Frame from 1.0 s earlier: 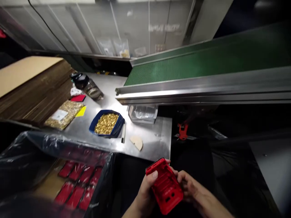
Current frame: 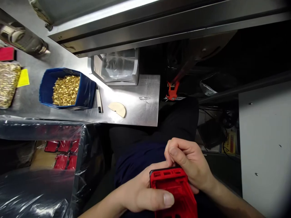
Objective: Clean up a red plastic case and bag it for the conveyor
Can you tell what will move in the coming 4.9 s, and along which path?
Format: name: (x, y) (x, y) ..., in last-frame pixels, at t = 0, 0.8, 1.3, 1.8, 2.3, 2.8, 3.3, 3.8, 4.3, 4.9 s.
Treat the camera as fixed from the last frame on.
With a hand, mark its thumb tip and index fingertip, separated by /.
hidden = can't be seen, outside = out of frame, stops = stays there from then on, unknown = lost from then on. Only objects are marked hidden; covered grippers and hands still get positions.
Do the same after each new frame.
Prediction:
red plastic case with black trim: (175, 194) (180, 190) (175, 189) (174, 185) (169, 191) (169, 176) (171, 174) (170, 175) (171, 177) (172, 178)
metal nail clipper: (144, 99) (144, 99) (144, 99) (144, 99) (145, 100) (171, 126) (170, 156) (169, 156) (169, 156) (175, 154)
left hand: (178, 204)/(197, 188) (183, 191)/(194, 180) (179, 187)/(191, 177) (171, 179)/(186, 165) (158, 210)/(181, 162) (172, 183)/(182, 170) (179, 173)/(183, 161) (179, 175)/(183, 165) (182, 178)/(184, 171) (171, 177)/(183, 167)
right hand: (168, 151)/(172, 166) (188, 155)/(183, 168) (190, 152)/(176, 152) (182, 121)/(177, 124) (144, 103)/(145, 101) (168, 130)/(168, 123) (171, 160)/(170, 157) (172, 162)/(168, 158) (173, 163)/(169, 158) (176, 158)/(175, 156)

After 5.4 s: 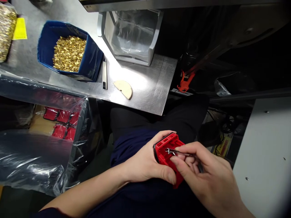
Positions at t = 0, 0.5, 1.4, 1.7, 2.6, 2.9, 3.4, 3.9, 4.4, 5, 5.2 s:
red plastic case with black trim: (169, 156) (167, 150) (171, 173) (171, 174) (172, 175) (171, 175) (172, 175) (164, 162) (148, 139) (155, 134) (155, 133)
metal nail clipper: (175, 152) (170, 153) (169, 151) (168, 151) (170, 153) (169, 153) (178, 150) (161, 99) (149, 89) stops
left hand: (179, 186)/(175, 135) (182, 189)/(175, 135) (171, 174)/(178, 158) (171, 173)/(177, 163) (172, 177)/(183, 168) (172, 177)/(180, 169) (173, 176)/(185, 160) (157, 171)/(172, 131) (160, 141)/(150, 120) (152, 114)/(159, 116) (152, 113)/(159, 117)
right hand: (175, 158)/(178, 156) (168, 156)/(170, 156) (182, 160)/(173, 154) (182, 161)/(173, 154) (180, 163)/(173, 158) (182, 163)/(173, 157) (183, 155)/(181, 153) (159, 100)/(161, 98) (162, 105)/(160, 109) (156, 149)/(158, 151) (156, 148)/(159, 151)

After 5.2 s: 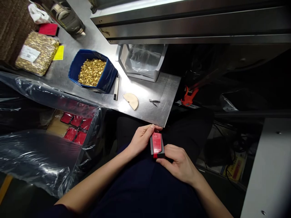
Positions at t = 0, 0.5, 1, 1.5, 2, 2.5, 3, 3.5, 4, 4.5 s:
red plastic case with black trim: (157, 145) (158, 140) (158, 145) (157, 145) (157, 142) (155, 135) (158, 136) (161, 139) (162, 140) (163, 140)
left hand: (155, 125)/(162, 129) (161, 150)/(166, 139) (155, 131)/(164, 136) (157, 132)/(162, 136) (158, 135)/(163, 132) (151, 123)/(158, 124) (154, 125)/(159, 120) (162, 136)/(164, 124) (157, 126)/(165, 122) (164, 141)/(163, 122)
right hand: (157, 160)/(160, 164) (159, 149)/(156, 151) (158, 146)/(155, 148) (157, 145)/(155, 148) (157, 142)/(155, 145) (164, 136)/(158, 137) (163, 142)/(163, 149) (164, 142)/(164, 149) (164, 140)/(164, 148) (167, 136)/(167, 145)

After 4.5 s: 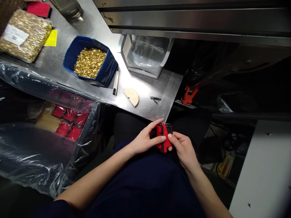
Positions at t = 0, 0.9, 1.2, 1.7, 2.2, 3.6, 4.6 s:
red plastic case with black trim: (164, 138) (152, 140) (148, 140) (129, 139) (131, 143) (136, 141) (137, 140)
beige half-round scraper: (132, 97) (132, 97) (132, 97) (128, 94) (149, 135) (146, 142) (145, 140)
left hand: (166, 138)/(164, 120) (156, 140)/(156, 121) (133, 121)/(150, 118) (113, 126)/(133, 123) (125, 124)/(138, 127) (132, 123)/(142, 125) (134, 122)/(143, 125)

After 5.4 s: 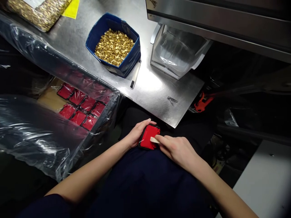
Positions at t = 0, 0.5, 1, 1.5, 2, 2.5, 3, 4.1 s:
beige half-round scraper: (155, 140) (156, 140) (159, 140) (155, 137) (156, 141) (153, 134) (155, 142) (149, 93)
left hand: (152, 118)/(156, 124) (152, 118)/(156, 124) (152, 118)/(157, 124) (151, 118)/(156, 123) (151, 118)/(156, 124) (149, 118)/(156, 123) (150, 118)/(156, 123) (142, 121)/(153, 122)
right hand: (162, 144)/(157, 139) (161, 143)/(157, 141) (162, 142)/(158, 140) (160, 143)/(157, 142) (159, 144)/(157, 142) (158, 142)/(157, 140) (160, 144)/(157, 141) (203, 100)/(200, 94)

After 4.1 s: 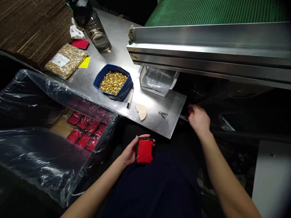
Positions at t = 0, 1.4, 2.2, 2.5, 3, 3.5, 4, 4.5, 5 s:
red plastic case with black trim: (145, 151) (148, 159) (148, 149) (145, 146) (151, 148) (165, 138) (166, 123) stops
orange air blow gun: (190, 112) (190, 144) (184, 150) (193, 126) (192, 112) (196, 110) stops
small clear plastic bag: hidden hidden hidden hidden hidden hidden hidden (153, 79) (160, 76)
left hand: (138, 136)/(149, 136) (148, 163)/(146, 134) (149, 157)/(149, 133) (139, 136)/(146, 131) (146, 138)/(149, 135) (158, 127)/(162, 132) (158, 101)/(155, 103) (159, 73)/(157, 73) (159, 76)/(156, 81)
right hand: (189, 111)/(185, 106) (193, 155)/(203, 155) (190, 151)/(192, 150) (197, 120)/(190, 118) (196, 116)/(194, 106) (168, 143)/(160, 154) (167, 131)/(161, 139) (164, 143)/(162, 147) (182, 133)/(176, 137)

